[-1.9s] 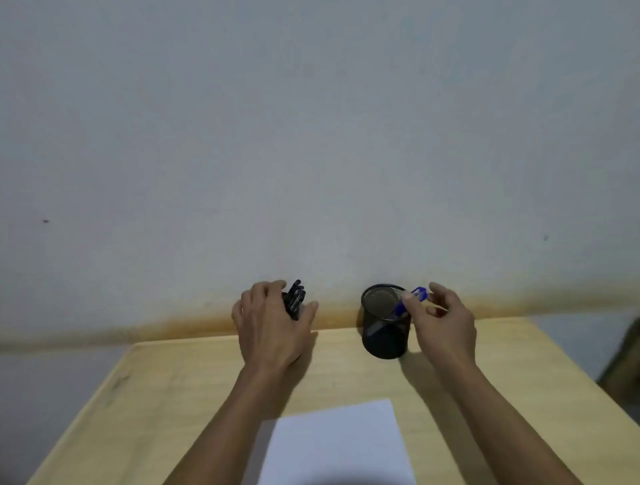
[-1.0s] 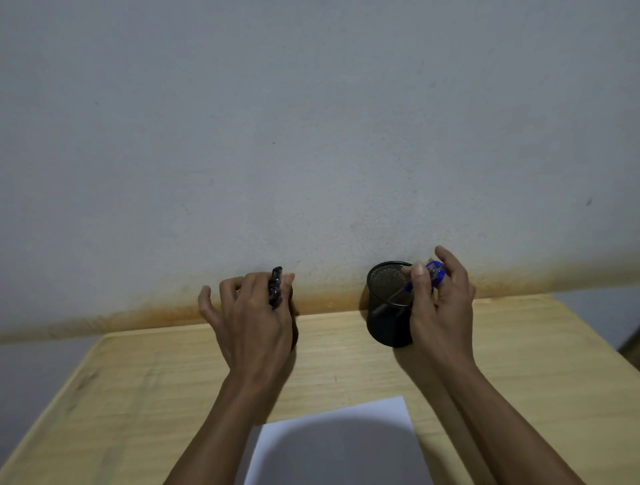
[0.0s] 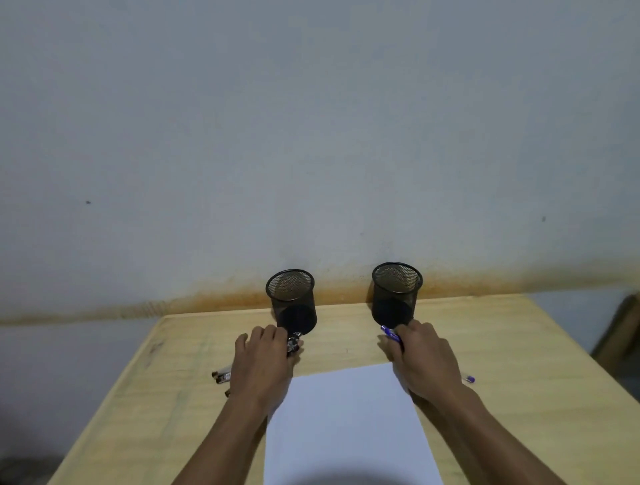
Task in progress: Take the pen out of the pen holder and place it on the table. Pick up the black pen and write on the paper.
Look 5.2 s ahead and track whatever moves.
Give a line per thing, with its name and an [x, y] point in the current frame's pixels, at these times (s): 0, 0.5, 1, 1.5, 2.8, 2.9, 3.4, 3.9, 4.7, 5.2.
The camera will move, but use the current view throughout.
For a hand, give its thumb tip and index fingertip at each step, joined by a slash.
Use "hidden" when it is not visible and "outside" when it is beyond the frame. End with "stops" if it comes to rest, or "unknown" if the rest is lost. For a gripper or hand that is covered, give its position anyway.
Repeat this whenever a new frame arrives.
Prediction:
black gel pen: hidden hidden [268, 395] [254, 398] [409, 430] [404, 431] [384, 429] [395, 403] [388, 409] [337, 392]
white sheet of paper: [345, 432] [345, 432] [345, 432] [345, 432] [345, 432] [345, 432] [345, 432] [345, 432] [364, 467] [361, 481]
clear pen cap with black clip: hidden hidden [288, 389] hidden [352, 417] [344, 422] [321, 429] [236, 410] [220, 413] [220, 413]
left hand: [292, 356]/[284, 347] [316, 352]/[284, 332] [246, 381]/[231, 359] [273, 439]/[266, 417] [308, 454]/[300, 416] [340, 450]/[331, 411] [314, 449]/[316, 450] [225, 422]/[213, 454] [288, 432]/[287, 412] [282, 452]/[266, 418]
right hand: [386, 335]/[396, 348] [390, 339]/[399, 326] [415, 378]/[412, 363] [286, 379]/[281, 381] [398, 406]/[396, 405] [390, 405]/[389, 407] [375, 401]/[372, 408] [387, 381]/[385, 388] [383, 384]/[379, 396] [310, 395]/[306, 397]

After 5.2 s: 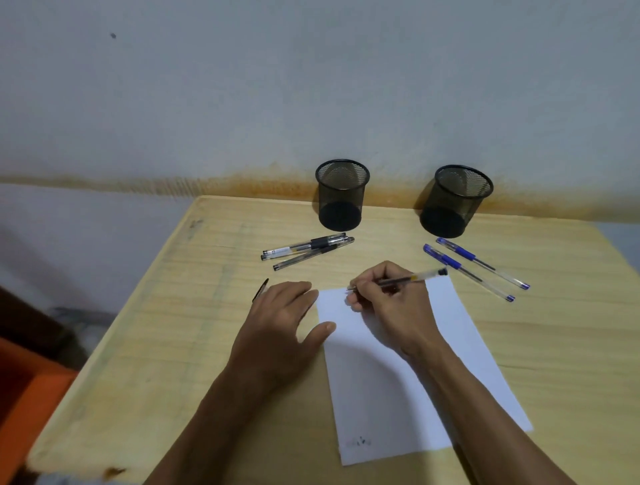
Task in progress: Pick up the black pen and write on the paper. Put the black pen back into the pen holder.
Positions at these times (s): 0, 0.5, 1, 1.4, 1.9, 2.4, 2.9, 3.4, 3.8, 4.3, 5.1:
black gel pen: [398, 280] [376, 281] [369, 284] [371, 284] [377, 283] [376, 284] [380, 283] [384, 283] [385, 282] [429, 270] [515, 303]
clear pen cap with black clip: [260, 291] [260, 291] [260, 291] [260, 291] [260, 291] [260, 291] [260, 291] [260, 291] [260, 291] [260, 291] [357, 287]
left hand: [328, 327]/[311, 298] [320, 320]/[310, 294] [319, 319]/[310, 293] [320, 319]/[311, 293] [320, 318]/[311, 294] [320, 319]/[311, 293] [320, 318]/[311, 293] [320, 319]/[311, 292] [319, 319]/[310, 292] [268, 281]/[252, 275] [361, 308]/[377, 302]
right hand: [359, 283]/[356, 284] [333, 293]/[339, 289] [330, 291]/[339, 293] [330, 293]/[342, 295] [335, 291]/[346, 293] [336, 291]/[348, 295] [338, 290]/[349, 294] [342, 290]/[351, 294] [342, 291]/[350, 295] [374, 263]/[384, 258] [490, 298]/[468, 292]

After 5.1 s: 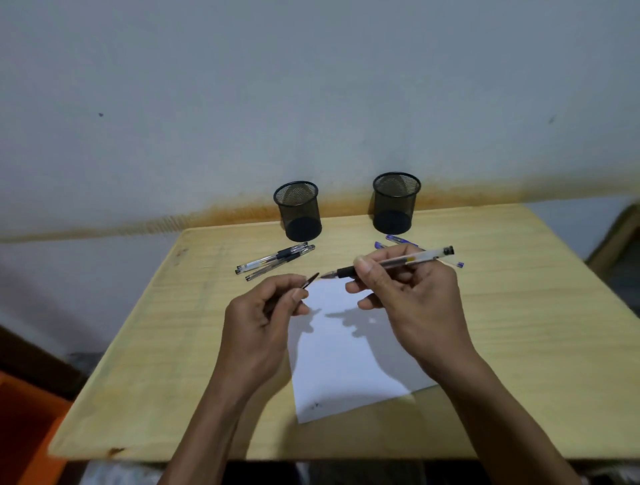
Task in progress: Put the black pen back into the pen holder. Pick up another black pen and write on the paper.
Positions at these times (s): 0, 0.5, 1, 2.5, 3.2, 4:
black gel pen: [388, 264] [376, 275] [368, 270] [311, 182] [309, 194] [306, 197]
clear pen cap with black clip: [309, 282] [317, 298] [316, 290] [323, 163] [319, 181] [317, 182]
left hand: [295, 291]/[304, 283] [306, 305]/[315, 295] [309, 295]/[313, 287] [300, 197]/[273, 185] [301, 197]/[281, 187] [259, 292]/[232, 273]
right hand: [363, 261]/[362, 263] [348, 274]/[353, 281] [337, 270]/[340, 276] [317, 164]/[318, 171] [322, 176]/[325, 181] [288, 252]/[283, 249]

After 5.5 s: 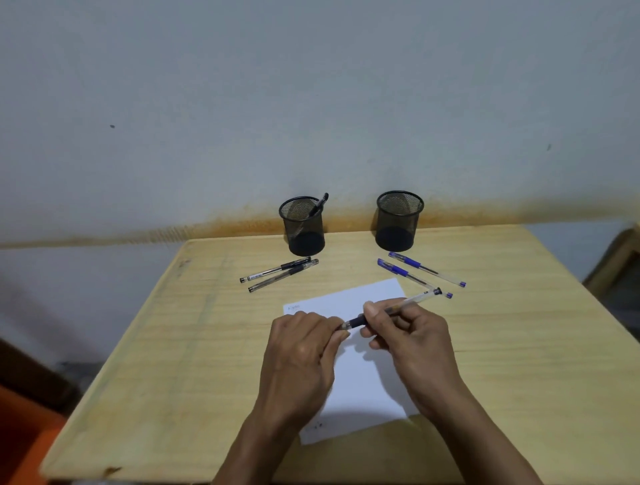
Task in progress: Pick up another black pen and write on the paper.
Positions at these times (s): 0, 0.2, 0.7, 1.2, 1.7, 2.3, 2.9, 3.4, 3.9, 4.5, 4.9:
black gel pen: [388, 310] [465, 273] [433, 291] [423, 297] [391, 294] [342, 289] [341, 292] [345, 291] stops
clear pen cap with black clip: [340, 327] [299, 321] [246, 302] stops
left hand: [340, 328]/[342, 328] [286, 330]/[294, 336] [242, 306]/[244, 321] [242, 310]/[245, 312] [298, 321]/[292, 302] [298, 322]/[290, 311] stops
right hand: [368, 306]/[366, 316] [442, 264]/[439, 271] [412, 284]/[408, 291] [404, 292]/[400, 299] [354, 299]/[358, 299] [309, 304]/[312, 301] [309, 304]/[319, 306] [312, 302]/[320, 303] stops

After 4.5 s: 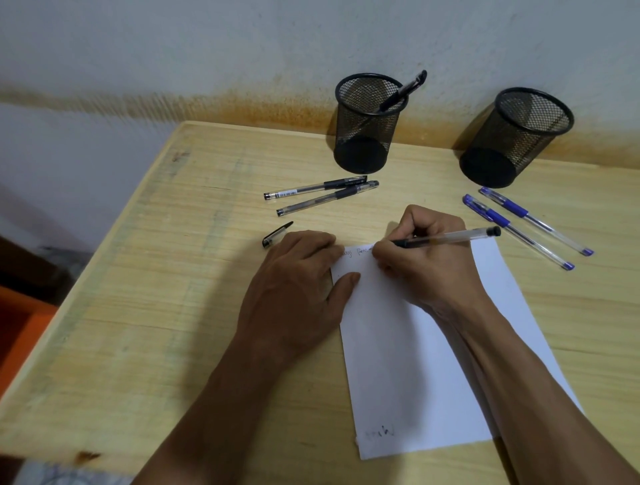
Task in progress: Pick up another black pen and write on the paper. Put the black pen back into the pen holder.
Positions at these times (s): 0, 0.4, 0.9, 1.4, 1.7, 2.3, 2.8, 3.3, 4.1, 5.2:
black gel pen: [437, 239] [435, 239] [437, 240] [446, 238] [443, 240] [469, 231] [552, 271] [538, 323] [542, 291] [448, 277]
clear pen cap with black clip: [277, 234] [277, 234] [277, 234] [277, 234] [277, 234] [277, 234] [277, 234] [289, 235] [436, 324] [432, 286]
left hand: [353, 273]/[337, 248] [353, 273]/[337, 248] [352, 273]/[336, 247] [351, 273]/[335, 247] [352, 273]/[336, 247] [350, 273]/[336, 247] [299, 239]/[294, 230] [287, 245]/[290, 255] [415, 338]/[452, 335] [435, 299]/[451, 294]
right hand: [376, 246]/[390, 251] [377, 248]/[391, 253] [381, 245]/[392, 251] [386, 250]/[397, 252] [385, 250]/[397, 253] [401, 236]/[419, 241] [467, 258]/[486, 253] [489, 317]/[495, 305] [505, 312]/[528, 305] [457, 292]/[455, 263]

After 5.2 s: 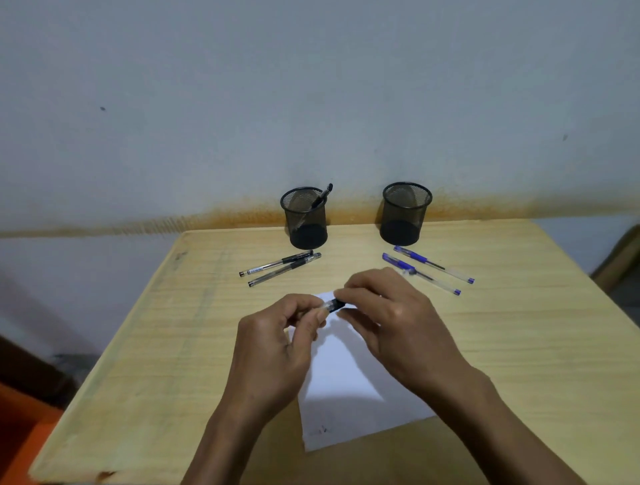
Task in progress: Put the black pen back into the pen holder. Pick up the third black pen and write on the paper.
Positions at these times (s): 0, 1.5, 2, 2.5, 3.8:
black gel pen: [342, 302] [316, 203] stops
black gel pen: [285, 269] [285, 269] [292, 265] [292, 275] [467, 240]
clear pen cap with black clip: [328, 307] [327, 191] hidden hidden hidden
clear pen cap with black clip: [313, 257] [313, 257] hidden hidden [262, 288]
left hand: [319, 310]/[328, 306] [309, 206]/[288, 191] [298, 203]/[273, 190] [254, 224]/[238, 215] [252, 295]/[258, 294]
right hand: [346, 310]/[340, 292] [318, 193]/[326, 199] [295, 256]/[293, 254] [302, 270]/[295, 264] [447, 230]/[436, 244]

